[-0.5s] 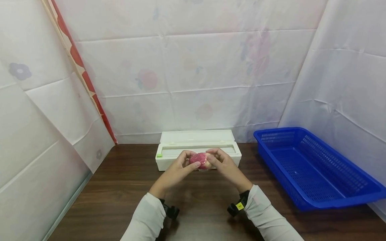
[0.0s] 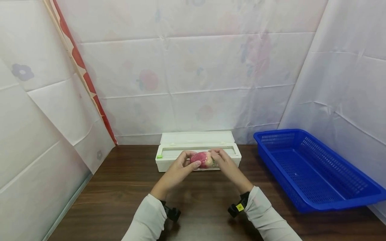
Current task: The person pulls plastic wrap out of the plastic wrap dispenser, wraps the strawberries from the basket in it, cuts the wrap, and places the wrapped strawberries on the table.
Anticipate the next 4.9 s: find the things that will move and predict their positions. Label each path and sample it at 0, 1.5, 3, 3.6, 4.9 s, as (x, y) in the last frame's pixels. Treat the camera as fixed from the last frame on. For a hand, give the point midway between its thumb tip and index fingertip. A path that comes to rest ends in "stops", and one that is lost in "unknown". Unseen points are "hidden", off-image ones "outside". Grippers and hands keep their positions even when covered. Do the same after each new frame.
plastic-wrapped red strawberry: (202, 160) (203, 162) (203, 163) (203, 166) (202, 181)
left hand: (194, 160) (198, 164) (196, 165) (197, 168) (192, 184)
right hand: (204, 153) (208, 157) (203, 155) (201, 166) (198, 182)

